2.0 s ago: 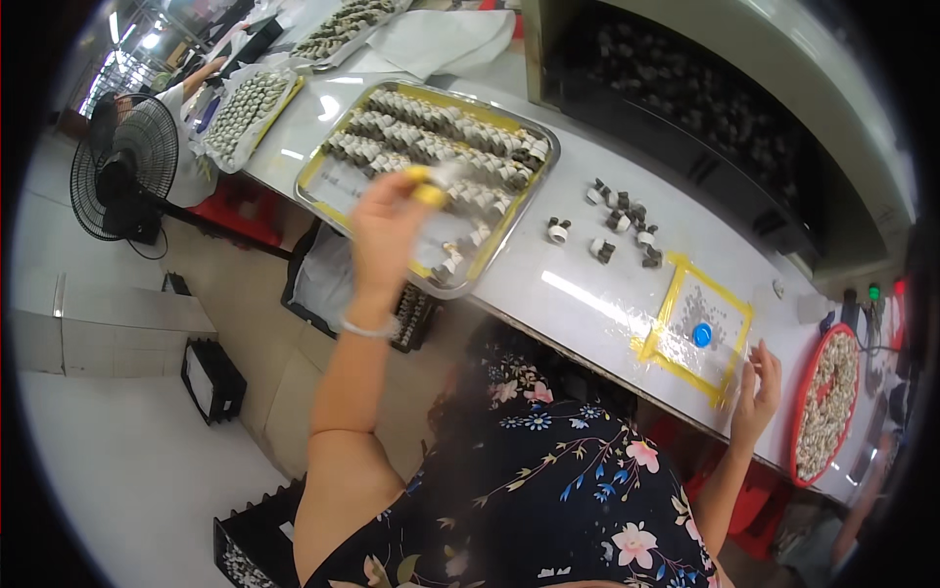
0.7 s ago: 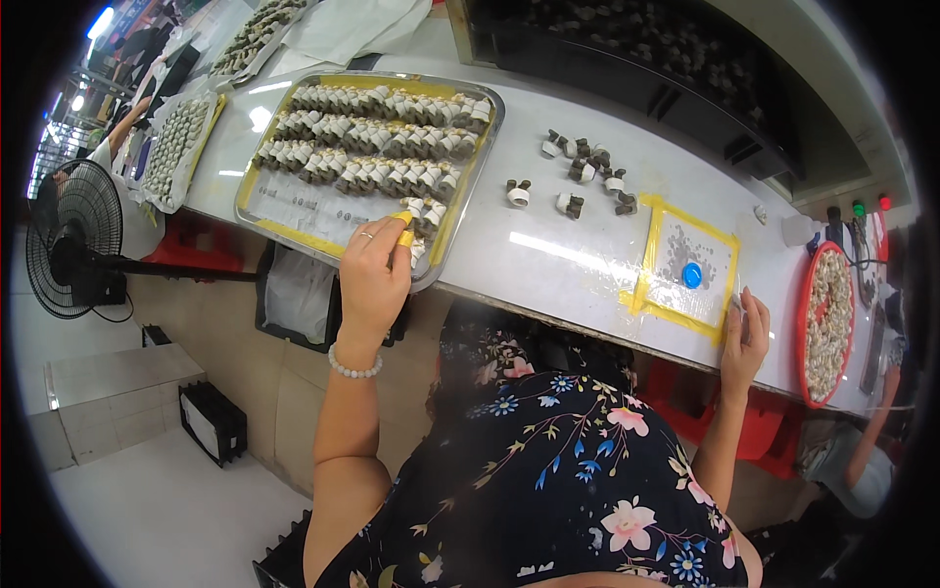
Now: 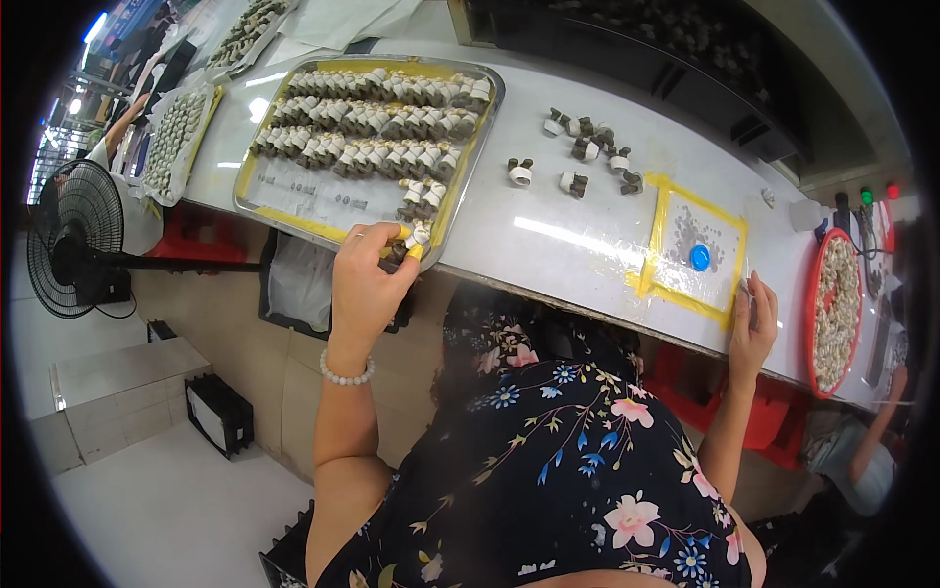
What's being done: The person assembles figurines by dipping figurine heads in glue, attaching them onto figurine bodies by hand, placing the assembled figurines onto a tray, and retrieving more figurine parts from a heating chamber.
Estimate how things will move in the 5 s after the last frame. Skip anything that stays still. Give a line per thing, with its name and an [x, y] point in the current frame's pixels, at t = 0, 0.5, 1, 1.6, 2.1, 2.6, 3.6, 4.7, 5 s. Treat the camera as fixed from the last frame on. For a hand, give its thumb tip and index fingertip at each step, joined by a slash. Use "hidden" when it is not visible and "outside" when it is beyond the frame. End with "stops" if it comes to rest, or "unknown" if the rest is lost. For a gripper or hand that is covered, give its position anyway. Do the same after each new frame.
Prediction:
left hand: [410, 254]/[398, 233] [399, 218]/[388, 201] [422, 308]/[422, 291] [487, 238]/[487, 218] [572, 302]/[568, 294] [429, 287]/[427, 272] [387, 348]/[381, 341] [380, 333]/[379, 328] [384, 345]/[383, 337]
right hand: [744, 295]/[753, 275] [744, 294]/[753, 274] [740, 293]/[750, 270] [749, 285]/[763, 267] [747, 277]/[757, 260] [770, 310]/[786, 294] [752, 248]/[755, 225] [751, 268]/[756, 245] [744, 256]/[752, 232]

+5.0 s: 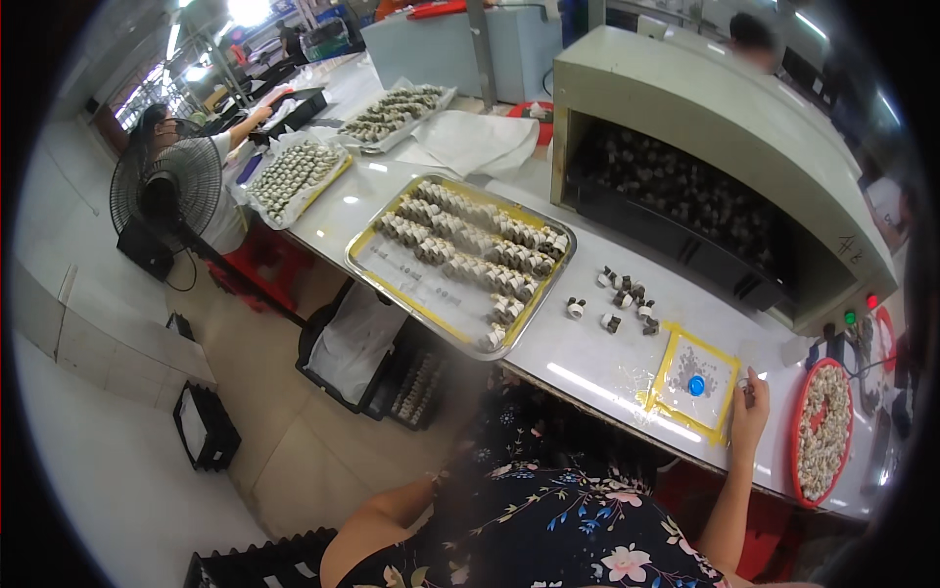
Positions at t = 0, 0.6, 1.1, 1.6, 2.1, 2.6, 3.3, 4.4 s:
left hand: [411, 430]/[411, 424] [417, 427]/[419, 422] [415, 434]/[419, 430] [416, 435]/[423, 432] [423, 430]/[431, 429] [444, 446]/[453, 447] [460, 415]/[471, 418] [529, 395]/[525, 378]

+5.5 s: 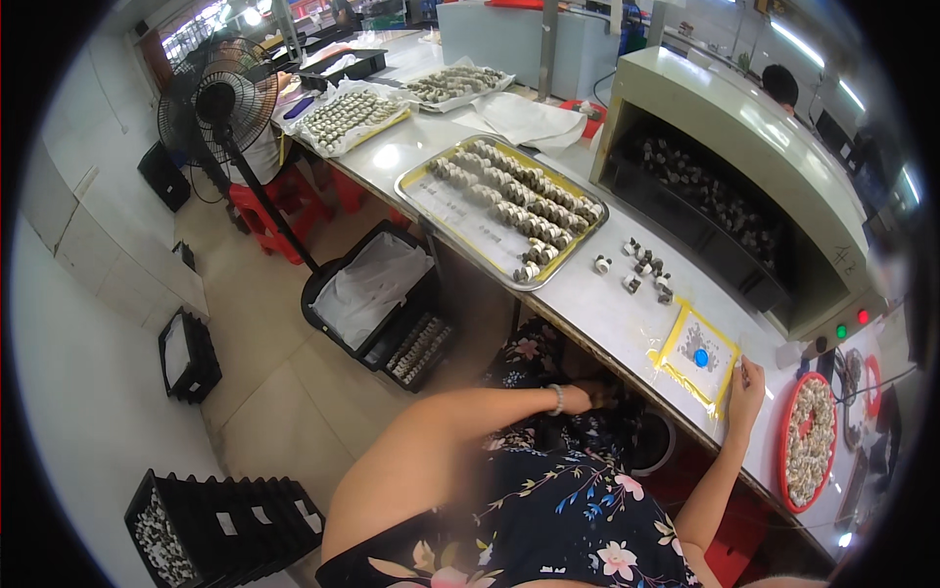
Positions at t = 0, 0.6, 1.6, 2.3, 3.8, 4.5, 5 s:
handful of figurine heads: hidden hidden hidden hidden [814, 439] [759, 374] [762, 358]
left hand: [604, 401]/[602, 402] [647, 496]/[719, 458] [465, 322]/[452, 310] [622, 340]/[631, 326] [618, 360]/[628, 349] [620, 352]/[629, 343] [601, 309]/[608, 282]
right hand: [738, 372]/[743, 359] [737, 367]/[744, 355] [725, 366]/[738, 350] [804, 432]/[823, 447] [818, 433]/[826, 429] [743, 386]/[760, 369] [729, 386]/[740, 368]

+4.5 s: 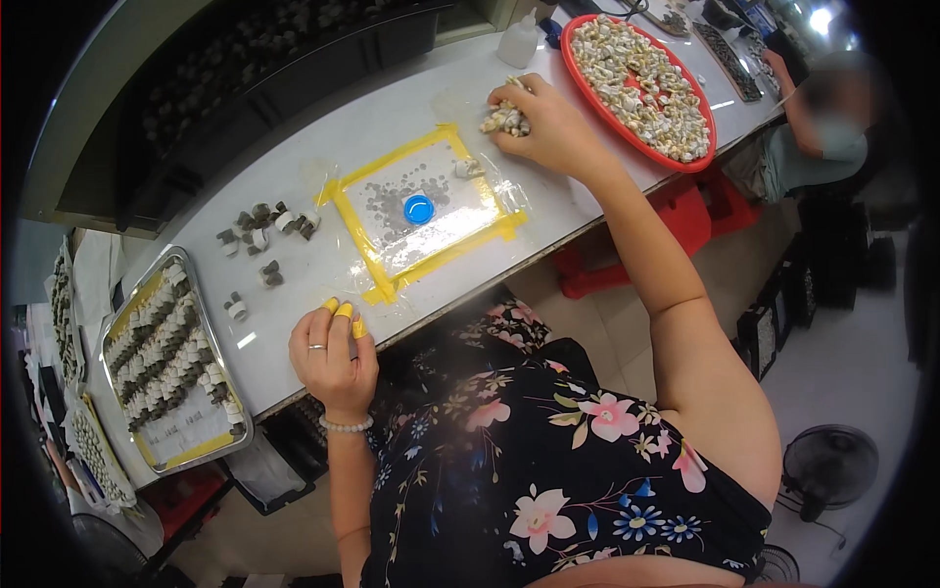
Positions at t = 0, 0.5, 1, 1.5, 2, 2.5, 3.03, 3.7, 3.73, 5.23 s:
white and brown figurine body: [235, 307] [235, 307] [245, 304] [318, 302] [326, 294] [359, 283] [388, 269] [397, 269] [398, 270] [271, 335]
white and brown figurine body: [270, 273] [270, 273] [270, 273] [270, 273] [270, 273] [270, 273] [270, 273] [270, 273] [270, 273] [336, 271]
white and gold figurine head: [467, 169] [469, 169] [462, 165] [457, 190] [423, 207] [422, 204] [418, 204] [405, 255] [407, 256] [262, 314]
handful of figurine heads: [507, 118] [483, 126] stops
left hand: [353, 322]/[346, 311] [289, 335]/[257, 318] [255, 313]/[238, 290] [323, 320]/[300, 288] [343, 299]/[327, 274] [350, 285]/[357, 251] [383, 279]/[384, 248] [392, 285]/[385, 263] [394, 284]/[387, 264] [320, 297]/[319, 273]
right hand: [503, 138]/[501, 100] [488, 177]/[474, 148] [473, 170]/[462, 147] [473, 194]/[461, 171] [441, 211]/[429, 196] [439, 206]/[425, 191] [438, 208]/[421, 191] [423, 262]/[399, 241] [425, 263]/[401, 243] [477, 204]/[461, 190]

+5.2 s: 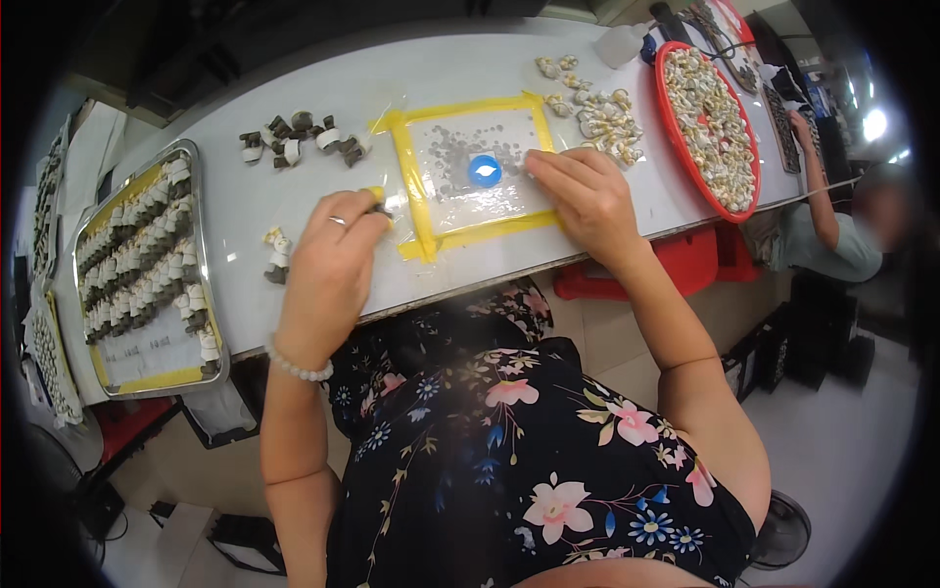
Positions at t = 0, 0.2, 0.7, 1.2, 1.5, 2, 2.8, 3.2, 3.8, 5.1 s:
white and brown figurine body: [378, 209] [382, 213] [390, 216] [444, 222] [458, 215] [459, 220] [373, 267] [298, 263] stops
white and brown figurine body: [352, 150] [352, 150] [352, 150] [352, 150] [352, 150] [352, 150] [352, 150] [352, 150] [352, 150] [458, 212]
white and gold figurine head: [532, 162] [541, 177] [526, 173] [489, 169] [499, 169] [481, 208] [381, 246] [306, 239] stops
white and gold figurine head: hidden hidden hidden hidden hidden hidden hidden [581, 144] [576, 156] [502, 163]
left hand: [348, 233]/[357, 206] [371, 247]/[355, 210] [394, 242]/[383, 202] [443, 247]/[433, 207] [451, 237]/[440, 199] [448, 240]/[444, 207] [372, 287]/[362, 267] [317, 282]/[283, 269] [353, 208]/[330, 173] [444, 237]/[433, 199]
right hand: [543, 183]/[533, 164] [556, 186]/[548, 169] [531, 184]/[524, 161] [504, 176]/[494, 160] [510, 184]/[502, 157] [494, 224]/[480, 193] [584, 175]/[588, 166] [589, 158]/[593, 141] [584, 168]/[579, 148] [512, 178]/[497, 150]

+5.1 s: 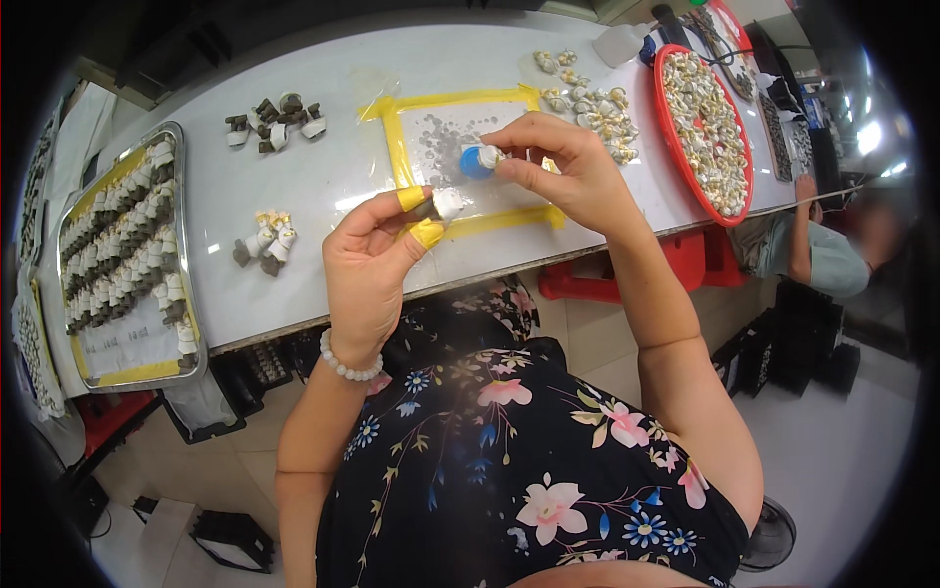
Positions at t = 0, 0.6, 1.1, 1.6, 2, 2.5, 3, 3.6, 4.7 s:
white and brown figurine body: [444, 204] [445, 206] [450, 214] [423, 238] [301, 253] [300, 260] stops
white and brown figurine body: [272, 138] [272, 138] [272, 138] [272, 138] [272, 138] [281, 138] [398, 211] [421, 212] [433, 211]
white and gold figurine head: [491, 156] [472, 197] [474, 208] [443, 227] [308, 229] stops
white and gold figurine head: hidden hidden hidden hidden [553, 91] [529, 166] [532, 170] [482, 158] [470, 194]
left hand: [428, 230]/[418, 190] [433, 230]/[425, 192] [438, 236]/[433, 203] [409, 260]/[400, 233] [311, 279]/[300, 263] [274, 158]/[270, 126] [385, 229]/[382, 184] [405, 232]/[399, 192] [414, 230]/[409, 197]
right hand: [501, 171]/[486, 142] [487, 212]/[466, 179] [488, 223]/[469, 191] [528, 190]/[519, 162] [565, 106]/[554, 83] [536, 174]/[522, 148] [536, 184]/[546, 162] [490, 169]/[484, 147] [476, 205]/[467, 177]

